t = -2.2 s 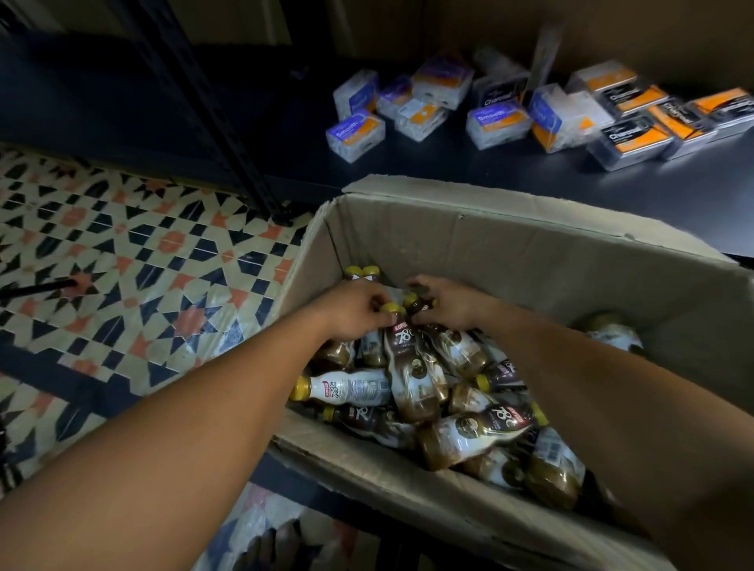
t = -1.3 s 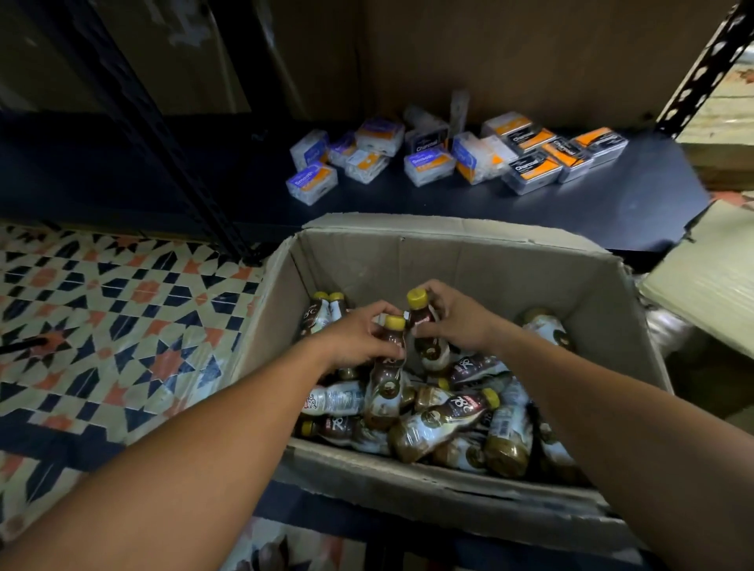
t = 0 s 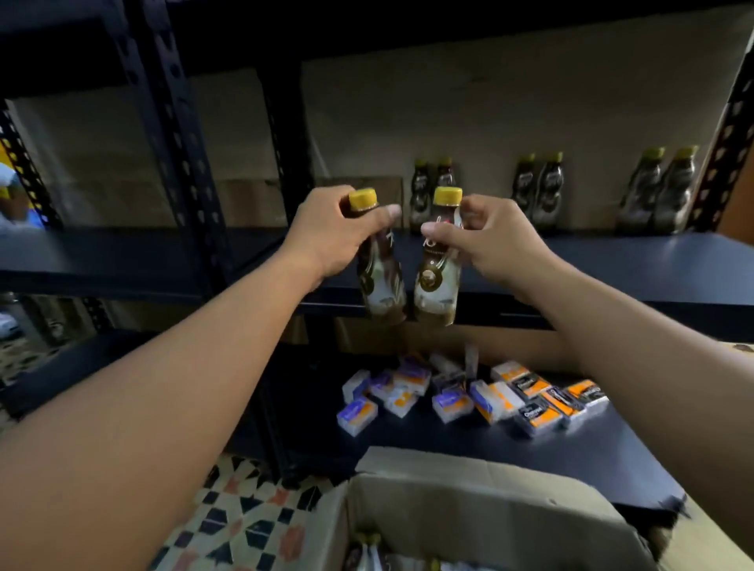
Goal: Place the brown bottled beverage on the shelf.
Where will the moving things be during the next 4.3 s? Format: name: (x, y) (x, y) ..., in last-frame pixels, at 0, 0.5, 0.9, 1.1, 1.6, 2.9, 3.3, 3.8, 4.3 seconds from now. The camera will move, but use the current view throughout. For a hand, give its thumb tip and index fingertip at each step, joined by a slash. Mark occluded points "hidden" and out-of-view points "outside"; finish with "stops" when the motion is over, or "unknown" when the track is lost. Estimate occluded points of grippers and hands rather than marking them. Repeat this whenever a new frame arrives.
brown coffee bottle with yellow cap: (378, 259) (358, 228) (361, 224) (361, 222) (361, 220) (344, 199) stops
brown coffee bottle with yellow cap: (439, 259) (417, 227) (409, 222) (400, 219) (395, 218) (365, 199) stops
left hand: (399, 207)/(371, 229) (379, 187)/(359, 199) (383, 205)/(361, 191) (383, 202)/(357, 187) (363, 224)/(355, 201) (345, 202)/(338, 188) (338, 202)/(329, 186) (331, 177)/(322, 161) (344, 169)/(344, 160)
right hand: (422, 227)/(433, 223) (398, 201)/(412, 195) (398, 220)/(407, 196) (386, 216)/(398, 192) (398, 229)/(406, 200) (367, 214)/(375, 194) (360, 174)/(368, 154) (371, 173)/(365, 157) (364, 173)/(362, 158)

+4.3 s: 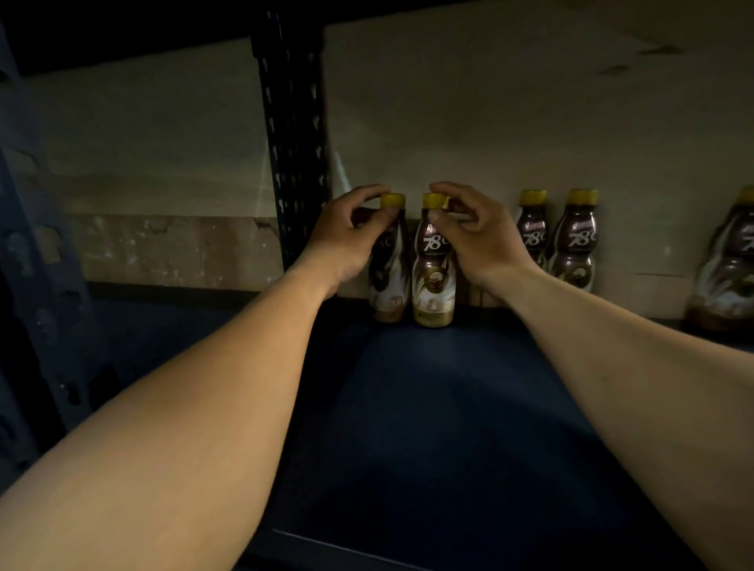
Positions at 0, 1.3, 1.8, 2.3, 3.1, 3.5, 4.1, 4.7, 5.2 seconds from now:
brown coffee bottle with yellow cap: (389, 260) (391, 262) (390, 260) (389, 260) (381, 254) (375, 249) (369, 249) (365, 248) (361, 247)
brown coffee bottle with yellow cap: (434, 261) (435, 261) (434, 260) (434, 261) (422, 254) (414, 250) (408, 251) (403, 251) (400, 249)
left hand: (394, 205)/(392, 191) (390, 213)/(383, 183) (395, 221)/(386, 183) (395, 248)/(374, 199) (393, 279)/(362, 190) (384, 283)/(366, 206) (375, 286)/(351, 219) (370, 283)/(347, 220) (368, 282)/(345, 219)
right hand: (431, 214)/(428, 187) (436, 216)/(438, 179) (433, 226)/(437, 183) (428, 247)/(452, 188) (421, 291)/(435, 213) (413, 288)/(422, 222) (406, 289)/(421, 218) (402, 291)/(417, 223) (398, 291)/(416, 223)

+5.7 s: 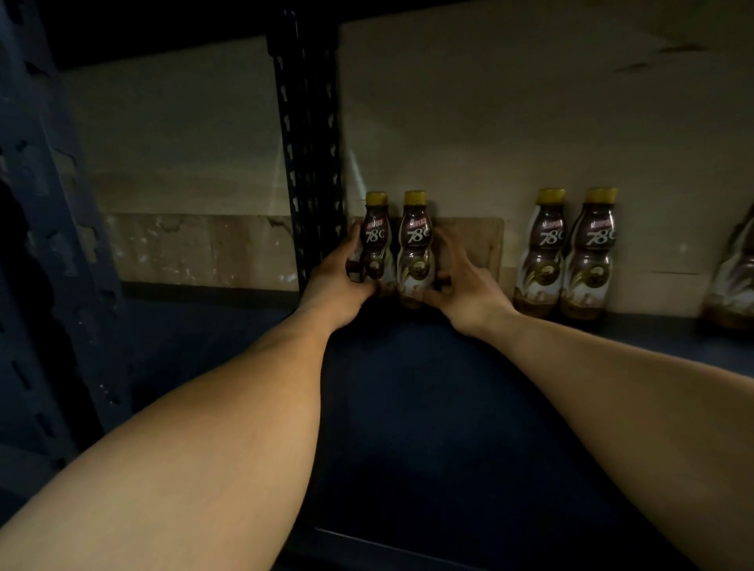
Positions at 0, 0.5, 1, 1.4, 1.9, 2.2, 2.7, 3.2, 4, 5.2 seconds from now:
brown coffee bottle with yellow cap: (415, 248) (416, 249) (417, 249) (418, 248) (417, 249) (416, 248) (414, 230) stops
left hand: (381, 281)/(358, 219) (383, 279)/(364, 224) (387, 283)/(365, 222) (388, 283)/(365, 225) (383, 276)/(361, 228) (377, 272)/(358, 238) (364, 325)/(354, 276) (423, 426)/(420, 405) outside outside
right hand: (413, 289)/(432, 223) (412, 289)/(431, 223) (412, 290)/(436, 222) (415, 290)/(434, 222) (418, 284)/(437, 224) (422, 279)/(435, 225) (443, 257)/(444, 248) (517, 404)/(514, 388) unknown

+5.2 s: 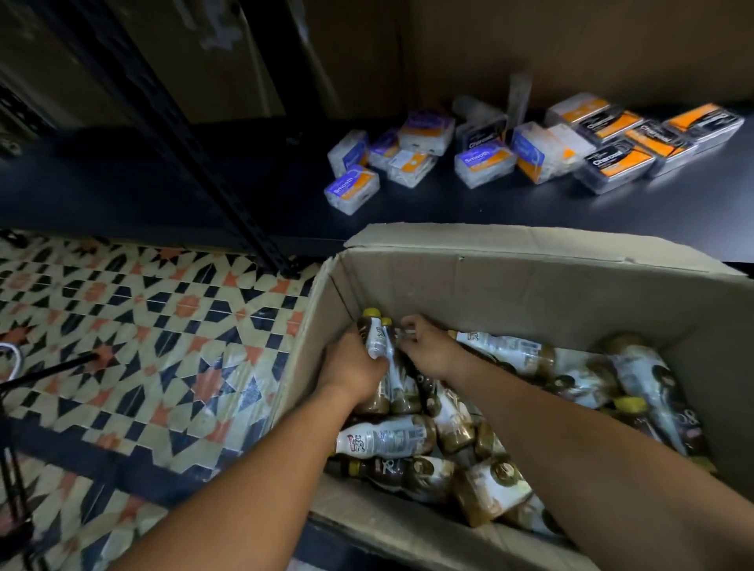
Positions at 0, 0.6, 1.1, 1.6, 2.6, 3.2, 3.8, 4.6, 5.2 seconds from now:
brown coffee bottle with yellow cap: (373, 363) (374, 360) (381, 339) outside outside outside outside outside outside
brown coffee bottle with yellow cap: (401, 377) (405, 372) (426, 344) outside outside outside outside outside outside
left hand: (384, 355)/(376, 338) (389, 323)/(386, 315) (401, 306)/(387, 273) outside outside outside outside outside outside
right hand: (393, 337)/(400, 324) (386, 322)/(382, 318) (417, 314)/(417, 285) outside outside outside outside outside outside

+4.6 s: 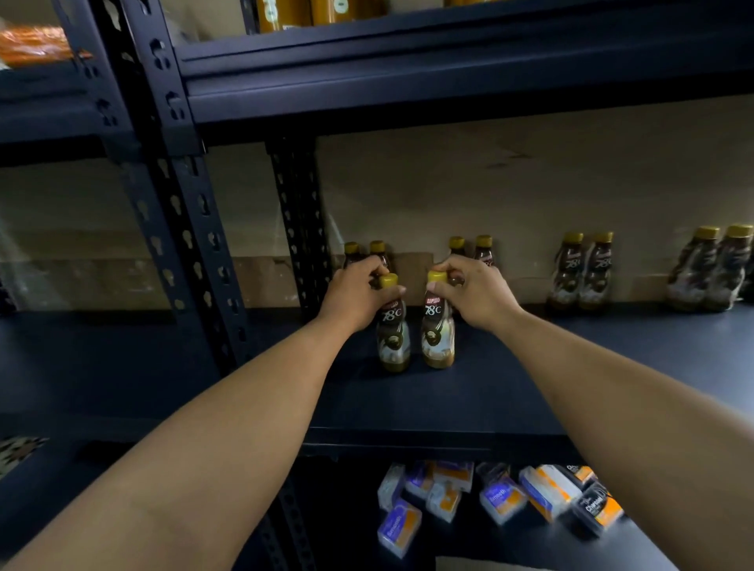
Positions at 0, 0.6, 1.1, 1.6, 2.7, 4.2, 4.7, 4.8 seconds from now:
brown coffee bottle with yellow cap: (392, 325) (391, 323) (385, 322) (389, 310) (392, 311) (383, 307) stops
brown coffee bottle with yellow cap: (437, 321) (425, 320) (418, 318) (420, 309) (424, 309) (414, 307) stops
left hand: (406, 290)/(389, 284) (386, 296)/(389, 275) (378, 291)/(383, 268) (383, 281)/(386, 259) (388, 283)/(389, 260) (406, 344)/(400, 343) (535, 466)/(523, 468) (551, 527)/(540, 527)
right hand: (428, 283)/(432, 274) (416, 283)/(414, 275) (407, 284)/(406, 271) (412, 275)/(408, 265) (413, 276)/(413, 262) (453, 334)/(456, 319) (544, 461)/(535, 452) (555, 510)/(550, 500)

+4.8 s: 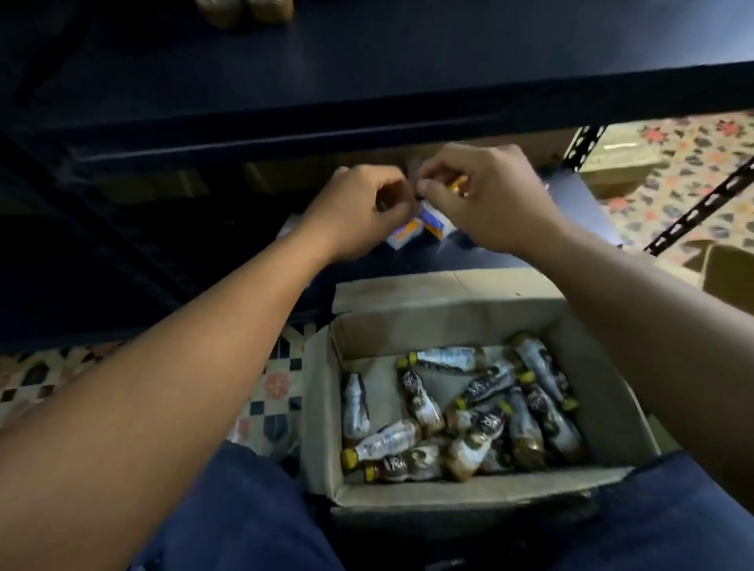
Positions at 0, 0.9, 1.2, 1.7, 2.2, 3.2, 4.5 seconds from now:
brown coffee bottle with yellow cap: (421, 400) (427, 403) (425, 402) (422, 396) (430, 343) outside outside
brown coffee bottle with yellow cap: (449, 359) (439, 357) (432, 363) (429, 366) (459, 333) outside outside
left hand: (419, 202)/(410, 207) (418, 375)/(409, 364) (413, 373)/(406, 369) (415, 368)/(407, 359) (421, 327)/(420, 305) outside outside
right hand: (424, 181)/(422, 177) (436, 371)/(428, 348) (430, 377)/(417, 351) (428, 376)/(408, 352) (442, 332)/(443, 300) outside outside

